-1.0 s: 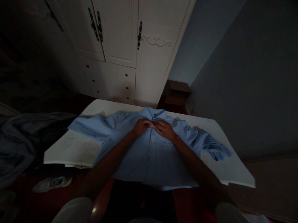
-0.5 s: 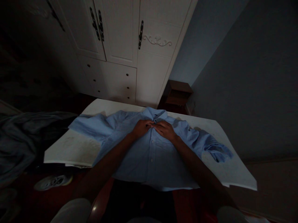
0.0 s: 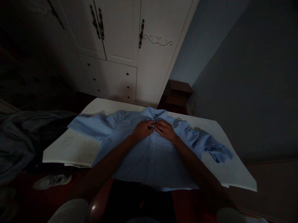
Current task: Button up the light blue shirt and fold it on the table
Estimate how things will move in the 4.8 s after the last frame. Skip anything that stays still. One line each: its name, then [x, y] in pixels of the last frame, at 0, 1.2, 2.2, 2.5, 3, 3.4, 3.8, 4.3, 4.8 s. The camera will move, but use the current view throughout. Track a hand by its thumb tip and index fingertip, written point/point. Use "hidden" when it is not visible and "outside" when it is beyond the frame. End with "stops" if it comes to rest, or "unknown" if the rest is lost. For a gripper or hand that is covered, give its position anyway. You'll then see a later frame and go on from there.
left hand: [154, 129]/[156, 123] [152, 127]/[154, 124] [151, 126]/[154, 123] [153, 126]/[155, 126] [153, 126]/[153, 127] [152, 125]/[152, 127] [152, 126]/[151, 128] [149, 124]/[150, 122] [150, 126]/[149, 119]
right hand: [155, 128]/[152, 126] [155, 126]/[154, 124] [155, 129]/[155, 128] [156, 130]/[155, 129] [156, 129]/[155, 130] [156, 129]/[155, 130] [156, 130]/[155, 130] [157, 126]/[157, 124] [168, 134]/[171, 126]

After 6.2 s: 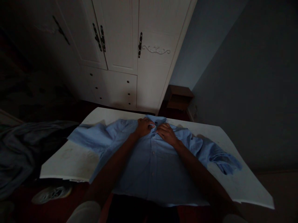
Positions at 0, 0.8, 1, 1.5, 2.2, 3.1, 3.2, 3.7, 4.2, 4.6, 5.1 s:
left hand: [154, 126]/[155, 126] [155, 126]/[157, 125] [155, 127]/[158, 126] [156, 130]/[159, 125] stops
right hand: [156, 132]/[155, 133] [157, 131]/[156, 129] [157, 131]/[155, 128] [157, 130]/[156, 129] [157, 129]/[156, 128] [158, 129]/[155, 130] [158, 129]/[155, 130] [160, 128]/[157, 128] stops

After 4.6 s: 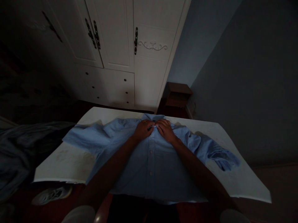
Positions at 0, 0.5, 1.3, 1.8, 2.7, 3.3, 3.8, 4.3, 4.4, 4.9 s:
left hand: [153, 127]/[155, 125] [154, 127]/[155, 125] [154, 127]/[155, 125] [155, 127]/[155, 125] [152, 125]/[151, 122] [153, 124]/[152, 120] [153, 125]/[155, 123] [147, 122]/[151, 120] [144, 120]/[148, 119] [144, 116]/[145, 113]
right hand: [157, 127]/[154, 126] [158, 126]/[155, 125] [158, 126]/[157, 120] [159, 125]/[156, 121] [156, 128]/[155, 129] [155, 128]/[155, 128] [154, 128]/[154, 129] [160, 123]/[157, 120] [159, 122]/[159, 122] [160, 120]/[160, 115]

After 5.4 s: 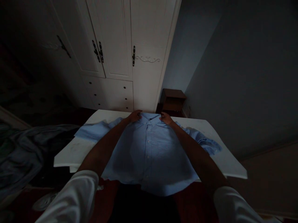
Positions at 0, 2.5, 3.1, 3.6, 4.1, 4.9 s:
left hand: [141, 117]/[143, 112] [131, 115]/[132, 115] [135, 111]/[132, 112] [164, 131]/[165, 123] [163, 129]/[163, 122] [168, 124]/[163, 124]

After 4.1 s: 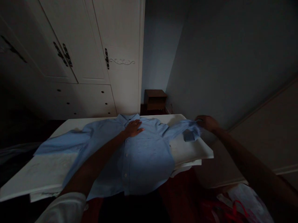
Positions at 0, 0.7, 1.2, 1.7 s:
left hand: [143, 130]/[142, 123] [147, 124]/[142, 125] [155, 126]/[152, 120] [156, 126]/[151, 119]
right hand: [198, 123]/[194, 122] [217, 146]/[212, 148] [195, 137]/[194, 134] [207, 130]/[211, 136]

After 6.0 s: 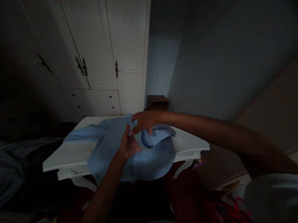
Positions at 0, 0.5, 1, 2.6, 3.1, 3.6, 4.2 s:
light blue shirt: [132, 149] [128, 149] [131, 147] [130, 143] stops
left hand: [129, 125]/[146, 129] [122, 163]/[129, 155] [117, 165]/[118, 163] [159, 118]/[159, 119] stops
right hand: [130, 132]/[128, 126] [163, 127]/[161, 122] [163, 129]/[161, 125] [174, 140]/[169, 136] [171, 140]/[167, 138] [171, 137]/[169, 139] [174, 139]/[168, 132]

